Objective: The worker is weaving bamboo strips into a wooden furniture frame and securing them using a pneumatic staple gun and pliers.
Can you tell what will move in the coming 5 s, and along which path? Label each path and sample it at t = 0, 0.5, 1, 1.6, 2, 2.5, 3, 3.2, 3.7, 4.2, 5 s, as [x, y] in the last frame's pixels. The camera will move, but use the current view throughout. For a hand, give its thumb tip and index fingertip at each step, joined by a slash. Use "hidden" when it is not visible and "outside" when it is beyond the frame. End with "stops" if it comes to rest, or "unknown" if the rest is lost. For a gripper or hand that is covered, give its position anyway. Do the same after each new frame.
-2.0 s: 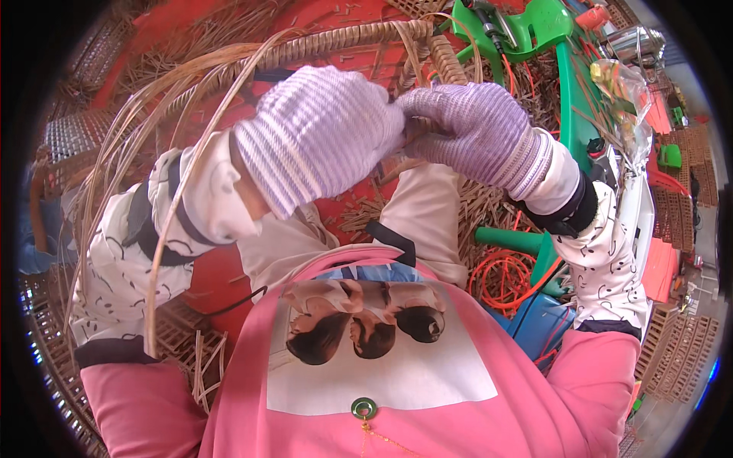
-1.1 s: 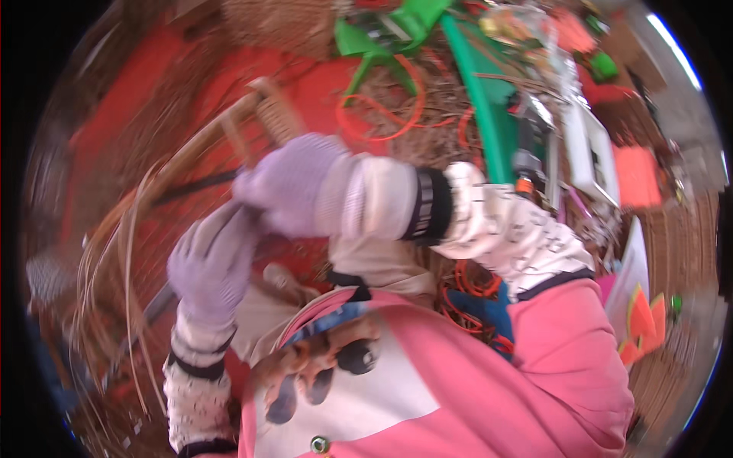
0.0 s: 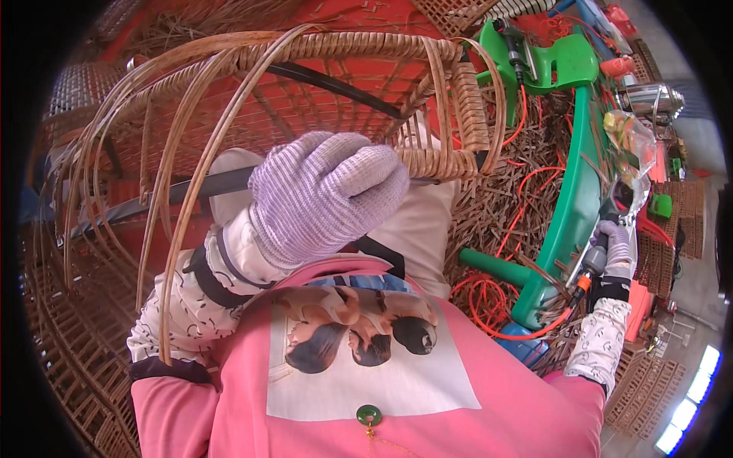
woven wicker furniture frame: [258, 120] [263, 133] [259, 132] [236, 131] [207, 156] [318, 126] [401, 119] [402, 144] [406, 135] [305, 109] [246, 125]
grey pneumatic staple gun: [609, 229] [616, 248] [553, 238] [511, 170] [591, 216] [595, 244] [596, 214] stops
pink-handled pliers: [600, 305] [600, 305] [600, 305] [600, 305] [600, 305] [600, 305] [600, 305] [600, 305] [589, 302] [614, 274] [472, 178]
left hand: [368, 199]/[395, 176] [370, 210]/[392, 189] [371, 202]/[392, 189] [384, 195]/[396, 178] [388, 188]/[397, 180] [401, 195]/[404, 149] [382, 119]/[365, 134] [378, 112]/[361, 125] [379, 114]/[360, 128] [386, 154]/[391, 134] [388, 146]/[405, 130]
right hand: [601, 224]/[599, 223] [622, 296]/[609, 275] [589, 302]/[583, 253] [578, 315]/[573, 224] [563, 316]/[566, 239] [587, 233]/[594, 229] [635, 268]/[627, 265] [575, 334]/[581, 341] [569, 289]/[591, 294] [596, 265]/[613, 250] [478, 196]/[494, 147]

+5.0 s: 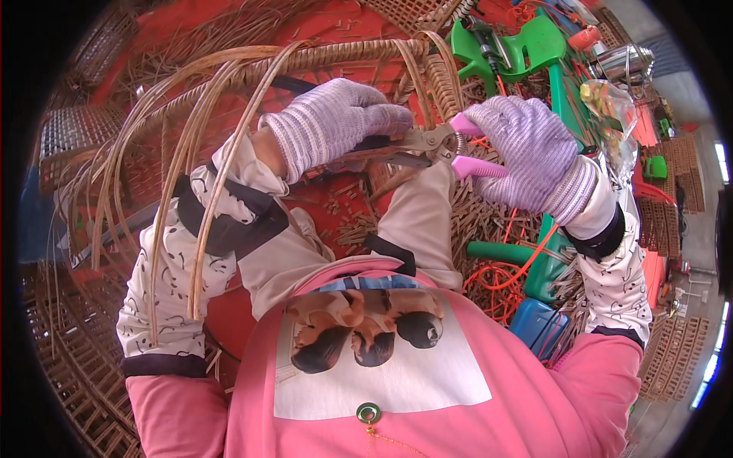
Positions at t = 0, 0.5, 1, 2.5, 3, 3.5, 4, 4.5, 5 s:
woven wicker furniture frame: [258, 132] [240, 119] [240, 119] [253, 132] [354, 130] [336, 110] [326, 109] [270, 123] [261, 123]
pink-handled pliers: [449, 142] [595, 185] [588, 250] stops
pair of long bamboo strips: [235, 143] [175, 129] [198, 18] [384, 155] [288, 23] [306, 5] [327, 20] [336, 40] [341, 43]
left hand: [379, 140]/[392, 125] [301, 81]/[302, 59] [300, 37]/[274, 12] [353, 107]/[348, 62] [344, 104]/[341, 100] [348, 96]/[353, 88] [358, 104]/[359, 96] [372, 92]/[370, 83] [371, 88]/[372, 77]
right hand: [464, 168]/[470, 124] [589, 192]/[605, 179] [500, 142]/[501, 124] [389, 205]/[375, 201] [544, 162]/[550, 149] [584, 258]/[591, 234] [586, 259]/[597, 232] [494, 199]/[488, 180] [398, 152]/[387, 126]

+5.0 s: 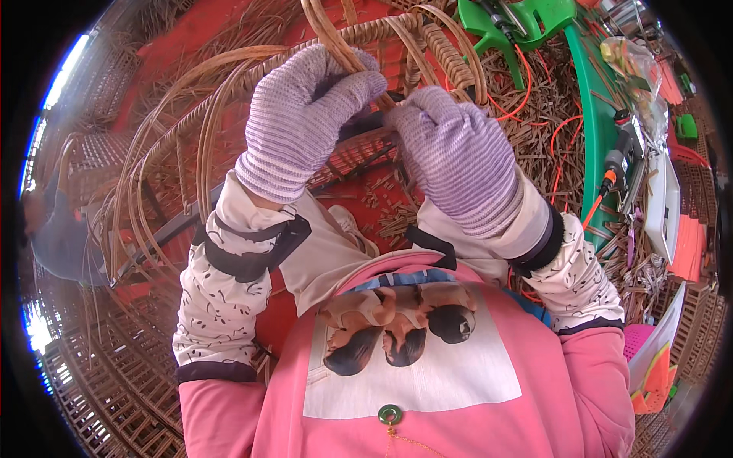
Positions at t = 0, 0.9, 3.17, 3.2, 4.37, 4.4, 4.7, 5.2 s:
woven wicker furniture frame: [258, 143] [254, 143] [328, 108] [330, 108] [269, 131] [267, 133] [257, 135] [256, 136]
grey pneumatic staple gun: [622, 143] [622, 143] [622, 143] [622, 143] [632, 182] [621, 189] [518, 228] [507, 222]
pink-handled pliers: [631, 229] [631, 229] [626, 224] [625, 227] [630, 243] [630, 244] [633, 255] [633, 255]
pair of long bamboo strips: [332, 40] [348, 36] [289, 29] [290, 26] [373, 25] [375, 26] [389, 28] [394, 28]
left hand: [370, 81]/[371, 69] [384, 88]/[385, 68] [358, 117]/[356, 100] [357, 118]/[355, 101] [406, 105]/[401, 87] stops
right hand: [416, 143]/[399, 118] [419, 168]/[395, 131] [625, 234]/[632, 221] [625, 238]/[632, 226] [622, 207]/[619, 195] [600, 225]/[597, 211] [479, 273]/[475, 244] [471, 272]/[470, 236]

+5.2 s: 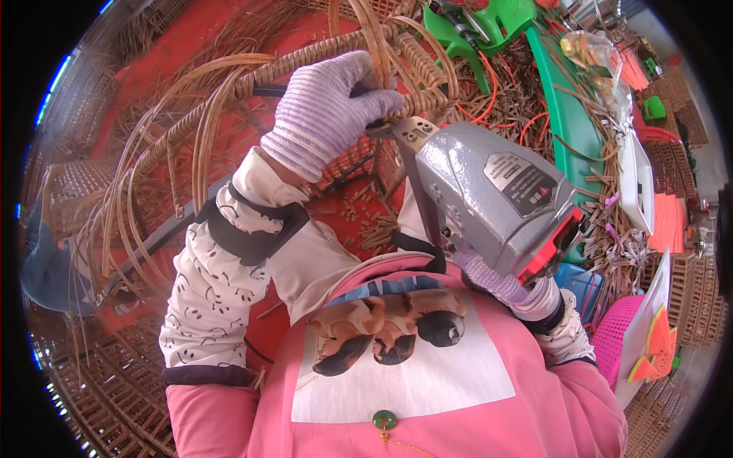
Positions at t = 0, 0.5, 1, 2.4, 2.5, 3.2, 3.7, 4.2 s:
woven wicker furniture frame: [246, 137] [247, 134] [243, 134] [242, 145] [242, 140] [226, 154] [180, 192] [191, 194]
grey pneumatic staple gun: [487, 200] [483, 198] [485, 200] [511, 185] [568, 166] [581, 135] hidden hidden
pair of long bamboo strips: [373, 34] [380, 37] [381, 39] [387, 23] [390, 26] [361, 48] [389, 35] [390, 23]
left hand: [387, 101]/[379, 88] [388, 100]/[379, 98] [386, 101]/[382, 100] [387, 110]/[379, 105] [390, 116]/[384, 98] [386, 145]/[358, 129] [387, 126]/[377, 116] [404, 142]/[382, 104]
right hand: [459, 254]/[454, 218] [454, 263]/[450, 214] [451, 259]/[453, 224] [485, 245]/[495, 203] [548, 213]/[548, 210] [563, 138]/[592, 134] [421, 112]/[387, 10] unknown

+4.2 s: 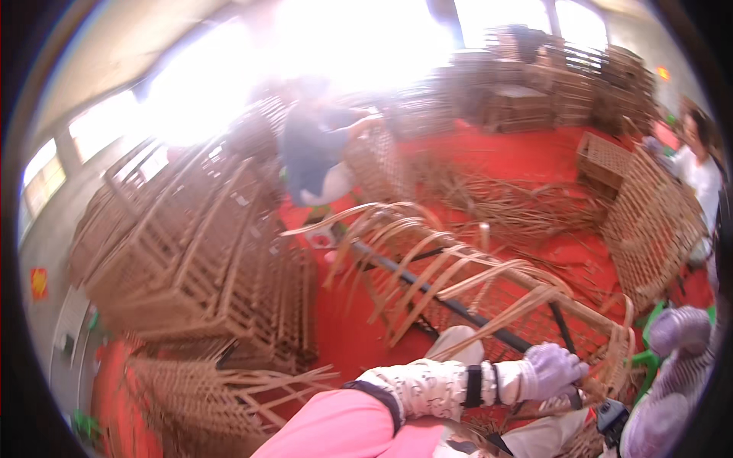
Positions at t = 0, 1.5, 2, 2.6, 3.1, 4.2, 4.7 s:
woven wicker furniture frame: [470, 298] [464, 298] [531, 321] [562, 349] [563, 349] [533, 300] [533, 299]
pair of long bamboo strips: [624, 326] [625, 321] [619, 334] [617, 303] [618, 306] [618, 318] [618, 325]
left hand: [568, 396]/[581, 367] [568, 391]/[580, 368] [566, 384]/[567, 367] [575, 341]/[573, 324] [575, 344]/[575, 325] [566, 342]/[586, 332] [565, 356]/[582, 335]

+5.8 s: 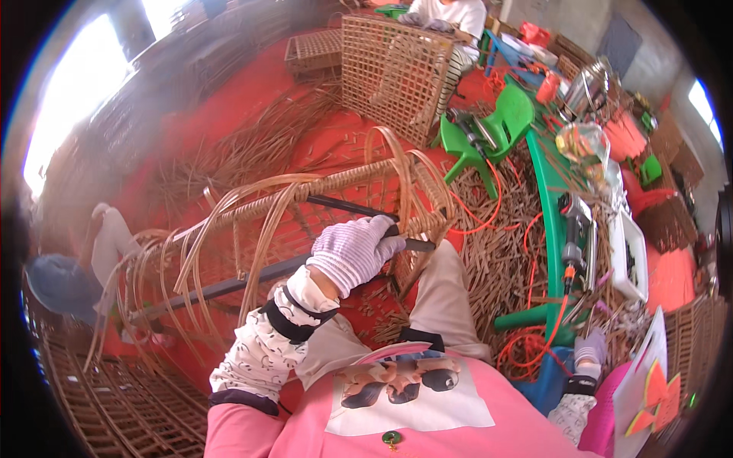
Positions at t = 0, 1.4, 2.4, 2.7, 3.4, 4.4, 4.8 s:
woven wicker furniture frame: [286, 240] [292, 250] [288, 248] [271, 253] [245, 277] [220, 293] [224, 298]
pair of long bamboo strips: [266, 240] [391, 262] [375, 230] [370, 227] hidden hidden hidden
left hand: [400, 242]/[385, 228] [376, 244]/[387, 230] [374, 234]/[366, 263] [396, 251]/[383, 273] [376, 228]/[368, 239] [382, 205]/[374, 213] [393, 209]/[383, 212]
right hand: [581, 334]/[591, 333] [417, 278]/[410, 290] [388, 287]/[384, 286] [373, 263]/[369, 256] [390, 287]/[382, 276] [382, 211]/[374, 194] [379, 213]/[366, 207]

